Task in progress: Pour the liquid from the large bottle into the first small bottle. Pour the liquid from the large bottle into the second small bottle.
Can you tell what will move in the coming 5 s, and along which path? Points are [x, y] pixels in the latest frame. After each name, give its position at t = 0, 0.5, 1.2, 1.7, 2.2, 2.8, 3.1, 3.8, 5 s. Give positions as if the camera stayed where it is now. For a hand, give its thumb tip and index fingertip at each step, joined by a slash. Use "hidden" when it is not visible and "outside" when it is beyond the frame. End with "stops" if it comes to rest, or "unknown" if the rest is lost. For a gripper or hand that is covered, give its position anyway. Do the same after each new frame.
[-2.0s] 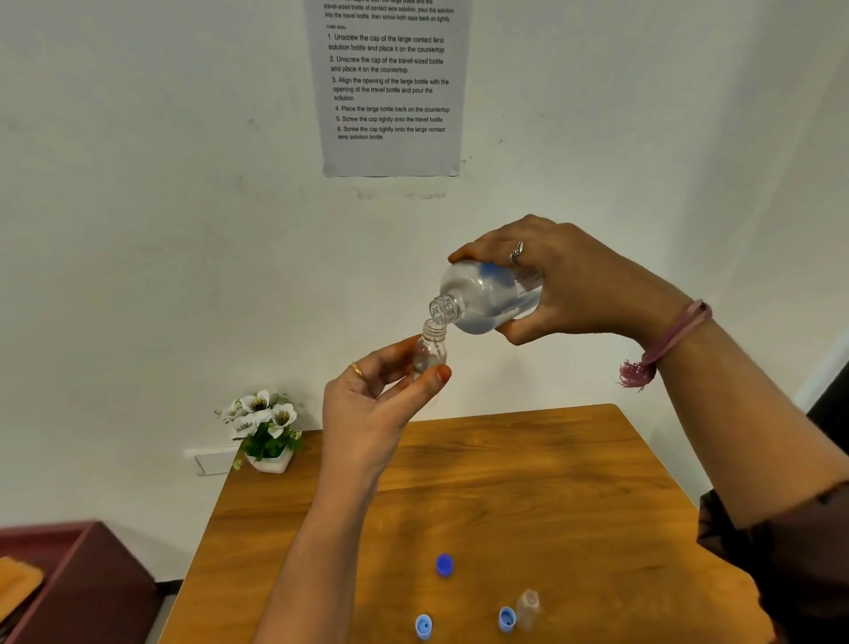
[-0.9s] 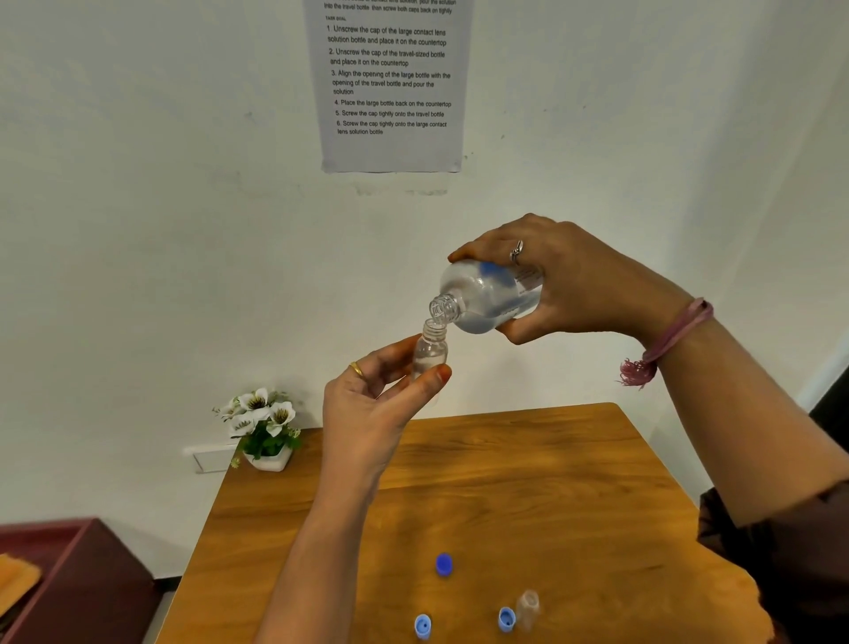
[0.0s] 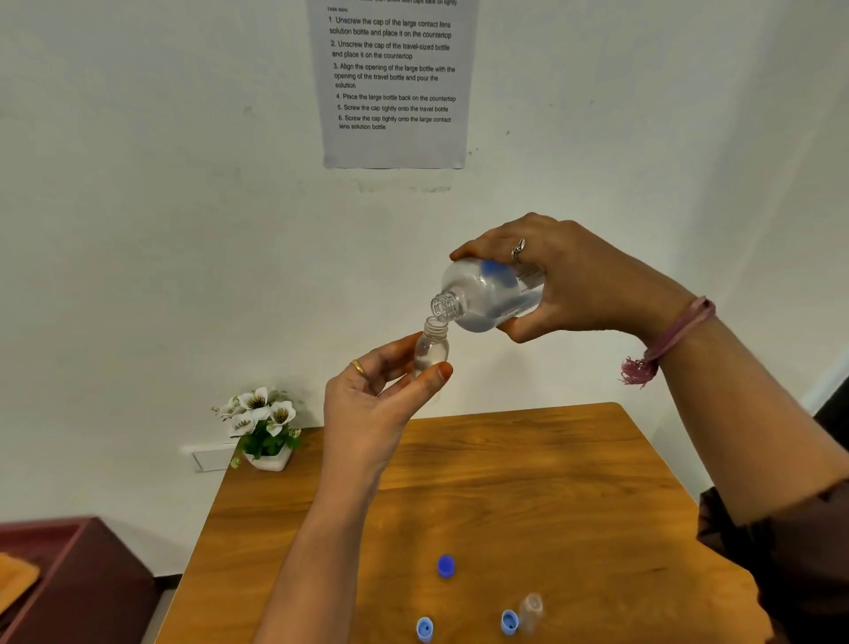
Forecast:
large clear plastic bottle: [490, 292] [485, 291] [484, 292] [486, 292] [488, 298] [487, 320] [487, 364] [476, 488] [503, 510]
small clear travel bottle: [431, 351] [426, 348] [426, 349] [428, 350] [429, 352] [419, 361] [411, 386] [389, 544] [452, 607]
left hand: [446, 369]/[426, 335] [442, 368]/[421, 333] [442, 367]/[422, 334] [444, 368]/[425, 334] [444, 369]/[424, 337] [434, 379]/[415, 346] [426, 402]/[407, 368] [401, 567]/[386, 530] [464, 620]/[451, 593]
right hand: [498, 328]/[459, 247] [491, 327]/[454, 246] [492, 327]/[453, 248] [493, 327]/[454, 248] [496, 334]/[461, 254] [483, 361]/[464, 280] [480, 391]/[474, 317] [468, 512]/[477, 449] [495, 534]/[511, 480]

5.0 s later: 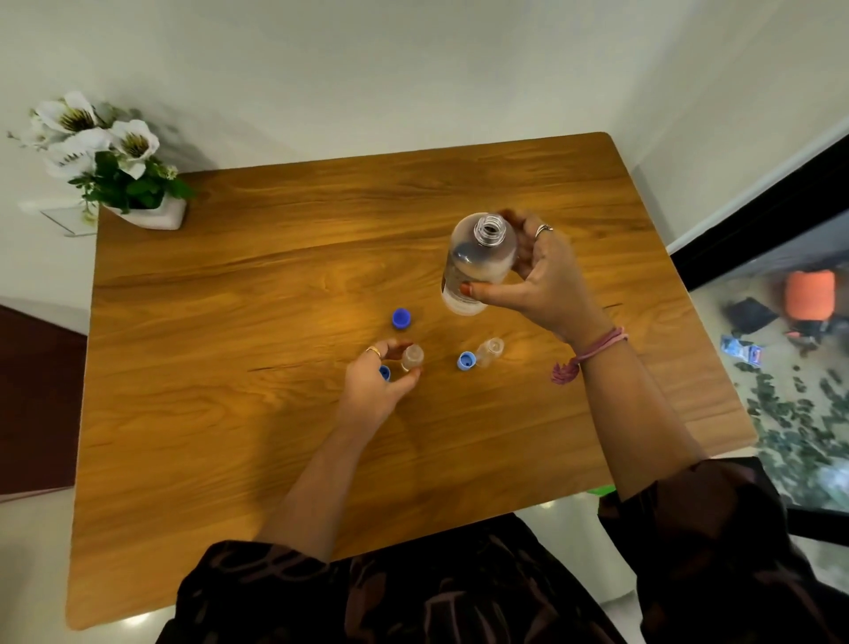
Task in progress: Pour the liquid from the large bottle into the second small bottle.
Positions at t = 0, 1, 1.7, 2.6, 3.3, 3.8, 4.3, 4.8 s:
large clear plastic bottle: [476, 263] [485, 268] [534, 252] [557, 245] [604, 119] outside outside outside
small clear travel bottle: [490, 352] [490, 352] [490, 352] [502, 343] [550, 118] outside hidden hidden
left hand: [423, 368]/[410, 346] [421, 376]/[401, 338] [510, 348]/[497, 304] [517, 351]/[495, 325] [570, 137]/[517, 89] outside unknown
right hand: [466, 291]/[488, 226] [474, 295]/[493, 228] [522, 278]/[541, 211] [552, 272]/[559, 210] [588, 146]/[605, 42] outside unknown

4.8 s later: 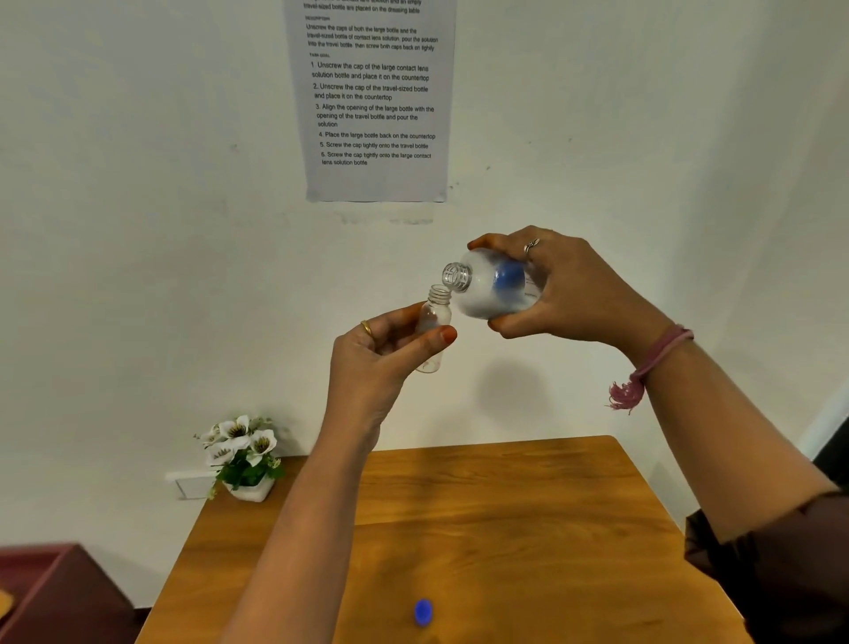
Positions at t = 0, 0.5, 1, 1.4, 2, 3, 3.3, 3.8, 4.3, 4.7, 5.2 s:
large clear plastic bottle: [499, 285] [494, 279] [493, 276] [492, 276] [490, 277] [485, 276] [482, 277] [477, 277] stops
small clear travel bottle: [434, 328] [432, 331] [432, 333] [431, 335] [430, 337] [428, 338] [425, 337] [421, 339] stops
left hand: [450, 333]/[432, 302] [445, 336]/[431, 306] [444, 335]/[431, 307] [444, 337]/[431, 308] [441, 340]/[429, 311] [440, 339]/[428, 311] [437, 339]/[425, 311] [431, 340]/[422, 312] [428, 342]/[417, 314] stops
right hand: [491, 326]/[474, 243] [494, 319]/[468, 240] [495, 316]/[467, 236] [496, 316]/[465, 235] [492, 316]/[462, 235] [489, 311]/[458, 234] [486, 310]/[456, 235] [481, 311]/[449, 237] stops

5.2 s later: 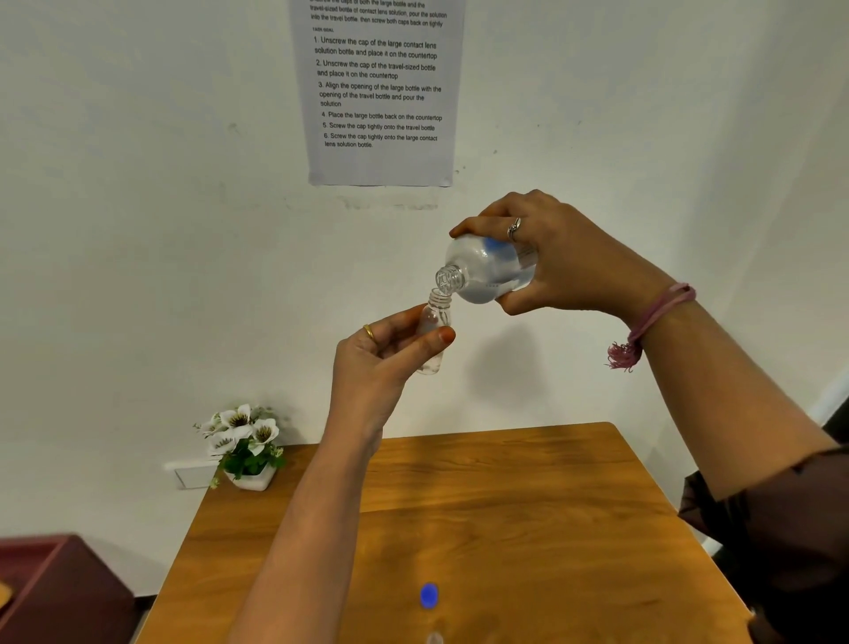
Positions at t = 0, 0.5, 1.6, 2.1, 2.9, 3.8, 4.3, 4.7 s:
large clear plastic bottle: [488, 267] [490, 267] [492, 271] [496, 272] [497, 275] [498, 279] stops
small clear travel bottle: [434, 331] [436, 331] [437, 336] [442, 337] [443, 341] [444, 345] stops
left hand: [447, 334]/[433, 303] [448, 334]/[435, 305] [450, 339]/[437, 309] [455, 341]/[442, 312] [456, 344]/[444, 315] [457, 350]/[444, 319] stops
right hand: [495, 302]/[462, 226] [497, 302]/[463, 225] [498, 305]/[464, 229] [502, 304]/[468, 229] [503, 310]/[469, 231] [503, 315]/[470, 236] stops

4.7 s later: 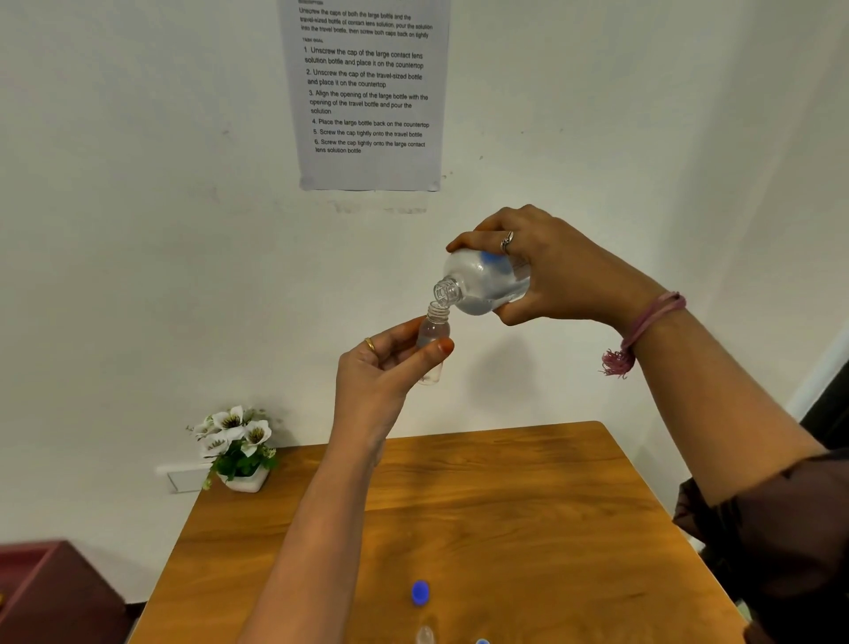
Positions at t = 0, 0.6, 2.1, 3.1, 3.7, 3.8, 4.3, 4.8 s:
large clear plastic bottle: [484, 280] [485, 281] [491, 285] [529, 329] [564, 422] [566, 435] [561, 486] [552, 511]
small clear travel bottle: [432, 344] [433, 344] [440, 348] [473, 366] [511, 465] [513, 487] [517, 578] [515, 621]
left hand: [444, 346]/[432, 319] [447, 346]/[433, 321] [452, 349]/[439, 322] [486, 371]/[468, 343] [528, 476]/[503, 446] [530, 499]/[503, 469] [535, 589]/[511, 561] [534, 630]/[511, 599]
right hand: [490, 315]/[456, 239] [491, 314]/[457, 241] [497, 317]/[463, 243] [516, 365]/[506, 290] [549, 443]/[547, 375] [552, 458]/[549, 390] [548, 510]/[550, 442] [541, 537]/[545, 472]

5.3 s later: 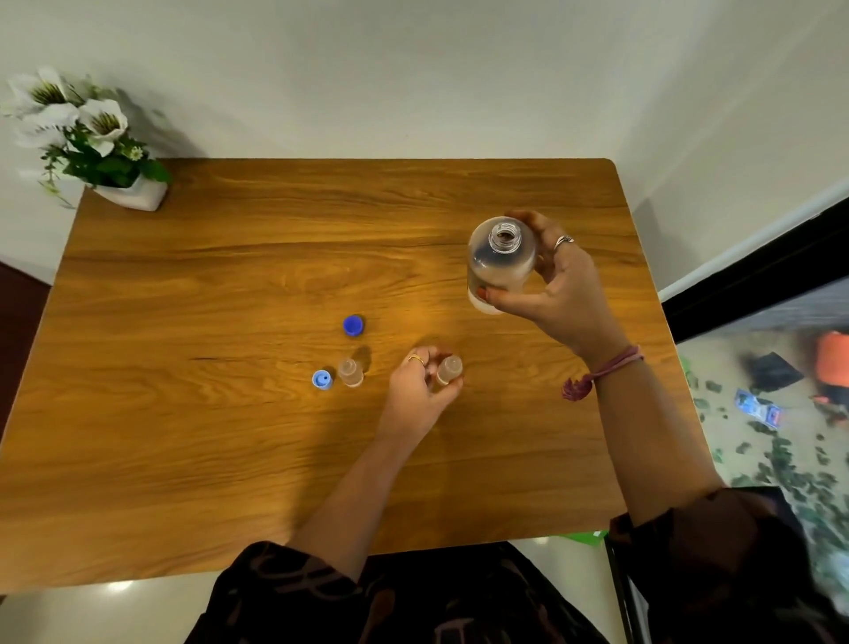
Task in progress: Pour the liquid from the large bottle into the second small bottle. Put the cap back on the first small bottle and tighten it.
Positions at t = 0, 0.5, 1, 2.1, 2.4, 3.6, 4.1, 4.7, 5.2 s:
large clear plastic bottle: [499, 263] [483, 267] [419, 287] [377, 306] stops
small clear travel bottle: [350, 373] [350, 373] [350, 373] [350, 373] [350, 373] [334, 346] [325, 315] [333, 295] [333, 280]
light blue bottle cap: [322, 380] [322, 380] [322, 380] [322, 380] [322, 380] [289, 307] [258, 272] [276, 232] [282, 207]
left hand: [463, 382]/[448, 352] [462, 384]/[445, 353] [454, 399]/[428, 354] [322, 389]/[308, 351] [329, 389]/[316, 345] [300, 321]/[309, 280] [270, 302]/[269, 240] [282, 261]/[324, 189] [298, 237]/[334, 152]
right hand: [481, 293]/[506, 221] [467, 296]/[487, 227] [405, 315]/[423, 253] [376, 320]/[391, 302] [336, 398]/[365, 354] [314, 359]/[336, 330] [300, 334]/[324, 302] [303, 314]/[327, 271] [306, 293]/[328, 248]

